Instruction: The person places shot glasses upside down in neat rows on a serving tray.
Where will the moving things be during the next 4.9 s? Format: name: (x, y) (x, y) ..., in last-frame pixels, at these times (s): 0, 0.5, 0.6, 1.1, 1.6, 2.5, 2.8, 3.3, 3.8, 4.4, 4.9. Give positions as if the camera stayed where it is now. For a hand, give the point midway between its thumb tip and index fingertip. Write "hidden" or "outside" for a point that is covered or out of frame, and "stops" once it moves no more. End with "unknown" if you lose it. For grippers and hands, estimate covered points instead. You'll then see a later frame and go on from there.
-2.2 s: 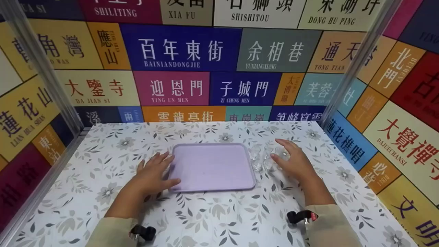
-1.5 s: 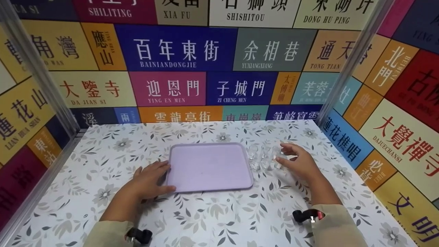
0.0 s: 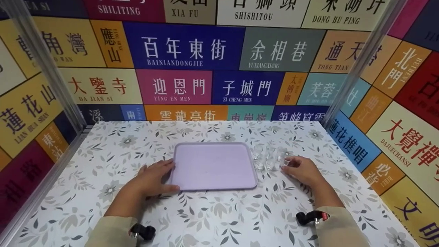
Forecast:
clear shot glass: (282, 161) (286, 154) (284, 152) (272, 146) (246, 140) (203, 141) (194, 145) (190, 156) (187, 168) stops
right hand: (286, 160) (287, 152) (285, 150) (272, 143) (247, 139) (208, 140) (201, 141) (191, 151) (189, 161) (188, 162) (203, 151)

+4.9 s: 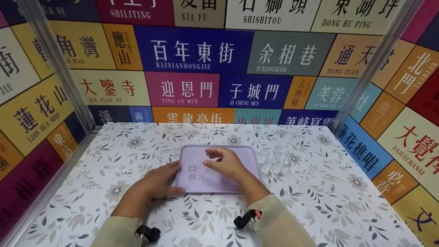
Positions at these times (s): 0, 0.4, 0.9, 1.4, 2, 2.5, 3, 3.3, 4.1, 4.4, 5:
clear shot glass: (287, 159) (287, 159) (287, 159) (287, 159) (287, 159) (287, 159) (288, 159) (287, 158) (287, 150) (285, 148) (274, 141)
right hand: (209, 153) (225, 147) (246, 141) (267, 140) (287, 140) (291, 144) (288, 155) (288, 158) (288, 149) (286, 145) (276, 137)

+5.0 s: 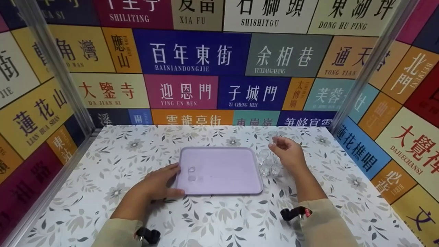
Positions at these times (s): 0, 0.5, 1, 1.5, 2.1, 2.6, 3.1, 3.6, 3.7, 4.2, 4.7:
clear shot glass: (273, 142) (253, 139) (231, 139) (216, 144) (208, 160) (204, 170) (203, 173) stops
right hand: (275, 138) (256, 136) (238, 138) (223, 140) (210, 155) (207, 164) (205, 167) (204, 166) (205, 164) (219, 156) (246, 150)

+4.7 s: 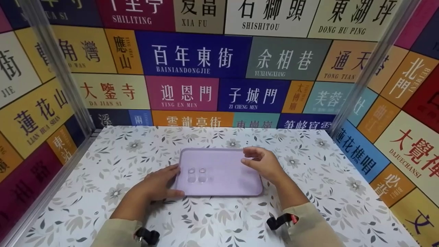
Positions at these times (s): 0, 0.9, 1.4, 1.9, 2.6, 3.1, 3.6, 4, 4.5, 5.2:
clear shot glass: (275, 170) (275, 170) (275, 170) (275, 170) (275, 170) (279, 162) (277, 155) (271, 151) (258, 149) (240, 150)
right hand: (246, 151) (272, 150) (281, 154) (280, 162) (278, 168) (280, 161) (281, 155) (275, 150) (266, 145) (244, 145)

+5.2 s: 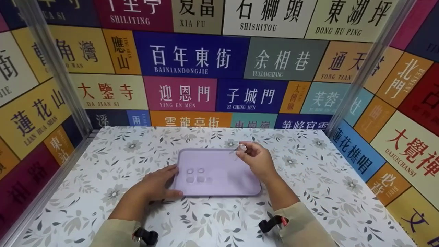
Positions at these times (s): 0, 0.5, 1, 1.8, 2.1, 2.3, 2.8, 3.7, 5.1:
clear shot glass: (238, 150) (223, 155) (215, 167) (213, 174) stops
right hand: (242, 145) (225, 149) (218, 160) (215, 167) (221, 160) (231, 152) (256, 140) (275, 144) (274, 157)

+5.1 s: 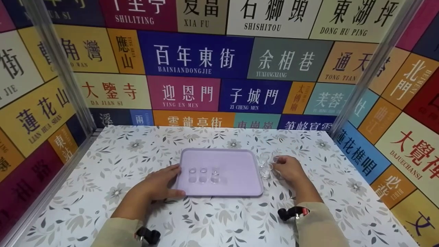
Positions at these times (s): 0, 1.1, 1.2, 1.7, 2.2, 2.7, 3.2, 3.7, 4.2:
clear shot glass: (275, 159) (272, 147) (270, 147) (254, 147) (240, 153) (237, 164) (229, 172) (227, 175) (227, 176)
right hand: (277, 158) (276, 144) (274, 143) (260, 143) (247, 149) (239, 160) (232, 166) (230, 168) (239, 159)

